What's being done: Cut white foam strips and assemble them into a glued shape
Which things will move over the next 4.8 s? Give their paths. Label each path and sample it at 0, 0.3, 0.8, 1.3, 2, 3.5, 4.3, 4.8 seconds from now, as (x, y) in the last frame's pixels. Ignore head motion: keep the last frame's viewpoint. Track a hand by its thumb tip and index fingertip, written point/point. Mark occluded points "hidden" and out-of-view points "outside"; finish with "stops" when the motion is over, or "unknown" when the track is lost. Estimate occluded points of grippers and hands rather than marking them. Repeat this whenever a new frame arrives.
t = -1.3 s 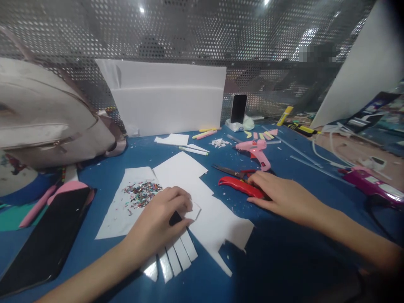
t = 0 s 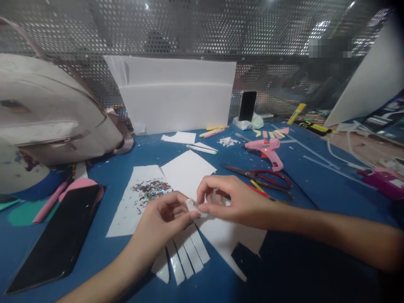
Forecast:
small V-shaped white foam piece: (194, 208) (200, 216) (204, 222) (204, 212) (202, 218) (197, 199) (197, 204) (199, 205)
left hand: (201, 211)/(193, 212) (204, 221)/(197, 219) (207, 228)/(199, 226) (199, 214)/(197, 214) (197, 214)/(193, 212) (196, 205)/(197, 194) (196, 208)/(197, 200) (200, 208)/(198, 201)
right hand: (198, 212)/(202, 209) (202, 210)/(197, 212) (208, 220)/(208, 219) (213, 202)/(212, 205) (209, 217)/(209, 218) (203, 185)/(204, 188) (201, 210)/(200, 211) (204, 209)/(200, 208)

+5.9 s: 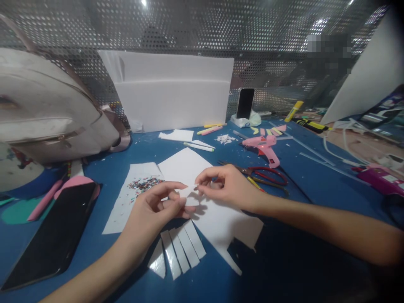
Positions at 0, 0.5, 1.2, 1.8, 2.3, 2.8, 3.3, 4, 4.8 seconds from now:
small V-shaped white foam piece: (189, 195) (190, 197) (192, 202) (190, 199) (185, 193) (191, 192) (190, 199) (213, 265) (187, 248)
bunch of white foam strips: (178, 251) (178, 251) (178, 251) (178, 251) (178, 251) (178, 251) (178, 251) (176, 251) (156, 266)
left hand: (190, 196)/(186, 190) (193, 199)/(185, 194) (192, 205)/(188, 202) (188, 202)/(185, 199) (185, 196)/(184, 190) (188, 199)/(185, 190) (193, 207)/(189, 193) (166, 268)/(173, 225) (133, 277)/(151, 239)
right hand: (198, 192)/(197, 193) (195, 196)/(194, 193) (207, 167)/(206, 169) (224, 133)/(224, 128) (208, 144)/(201, 148) (195, 200)/(190, 186) (197, 206)/(190, 191) (223, 291)/(206, 259) (190, 268)/(189, 238)

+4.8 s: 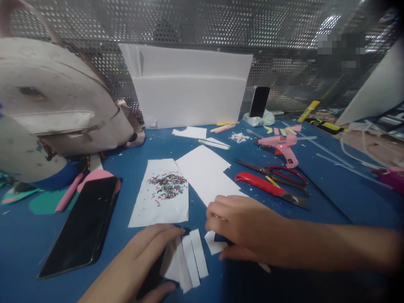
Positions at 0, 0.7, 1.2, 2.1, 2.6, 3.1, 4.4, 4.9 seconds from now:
large notched white foam sheet: (210, 178) (210, 178) (225, 192) (210, 137) (194, 100) (200, 100) (202, 108) (203, 112)
left hand: (162, 269)/(180, 234) (183, 219)/(193, 195) (201, 151)/(198, 147) (165, 74)/(165, 73) (158, 65)/(157, 65) (171, 88)/(169, 89) (170, 98)/(169, 99) (171, 96)/(171, 98)
right hand: (219, 263)/(215, 234) (261, 252)/(240, 206) (260, 238)/(246, 200) (294, 183)/(292, 147) (277, 189)/(265, 169) (273, 200)/(259, 182) (269, 202)/(256, 195) (245, 136)/(236, 116)

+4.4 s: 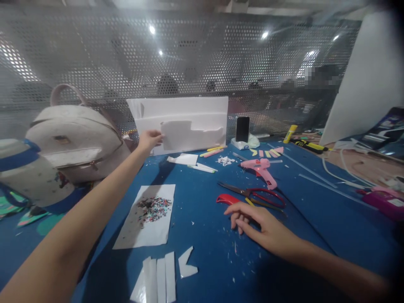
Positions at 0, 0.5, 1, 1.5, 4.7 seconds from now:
large notched white foam sheet: (191, 137) (189, 142) (194, 136) (228, 91) (190, 140)
left hand: (163, 132)/(163, 133) (161, 133)/(162, 134) (165, 147)/(166, 146) (165, 155)/(165, 154) (166, 140)/(164, 139)
right hand: (239, 223)/(226, 216) (209, 165)/(202, 149) (186, 130)/(181, 122) (200, 110)/(193, 111) (307, 196)/(304, 194)

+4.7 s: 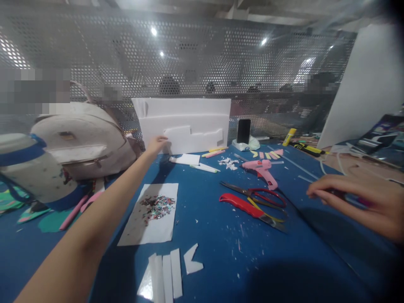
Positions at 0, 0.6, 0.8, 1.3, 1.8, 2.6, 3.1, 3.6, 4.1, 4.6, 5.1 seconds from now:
white pen with green tip: (203, 168) (203, 168) (201, 170) (197, 175) (201, 179) (192, 174) stops
tapered white foam strip: (209, 167) (209, 167) (209, 167) (211, 170) (213, 177) stops
pink hot glue gun: (262, 169) (262, 169) (262, 169) (262, 169) (262, 169) (261, 167) (242, 159) (221, 161) (221, 161) (219, 161) (226, 161)
left hand: (169, 139)/(167, 139) (192, 151)/(191, 144) (207, 170)/(207, 164) (198, 173)/(199, 168) (204, 176)/(204, 171) (195, 193)/(203, 189) (175, 237)/(193, 233) (161, 262)/(180, 258) (155, 251)/(177, 249) stops
right hand: (309, 194)/(305, 193) (255, 181)/(254, 185) (222, 172)/(221, 167) (219, 177)/(219, 171) (242, 189)/(250, 195) (261, 175)/(260, 173) (241, 168)/(245, 171) (220, 168)/(231, 172) (222, 166)/(226, 174) (219, 166)/(217, 171) (226, 165)/(232, 173)

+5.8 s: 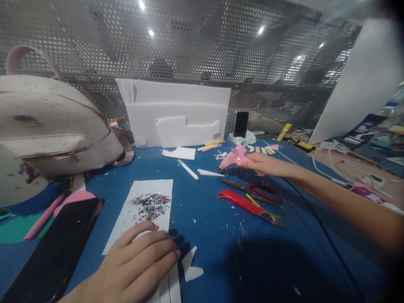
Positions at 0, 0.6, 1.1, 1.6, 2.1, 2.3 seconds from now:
pink hot glue gun: (236, 157) (239, 159) (241, 159) (251, 158) (284, 149) (281, 151)
right hand: (238, 164)/(242, 171) (240, 166)/(251, 173) (242, 167)/(253, 174) (253, 163)/(258, 172) (278, 159)/(278, 157) (275, 160)/(272, 157)

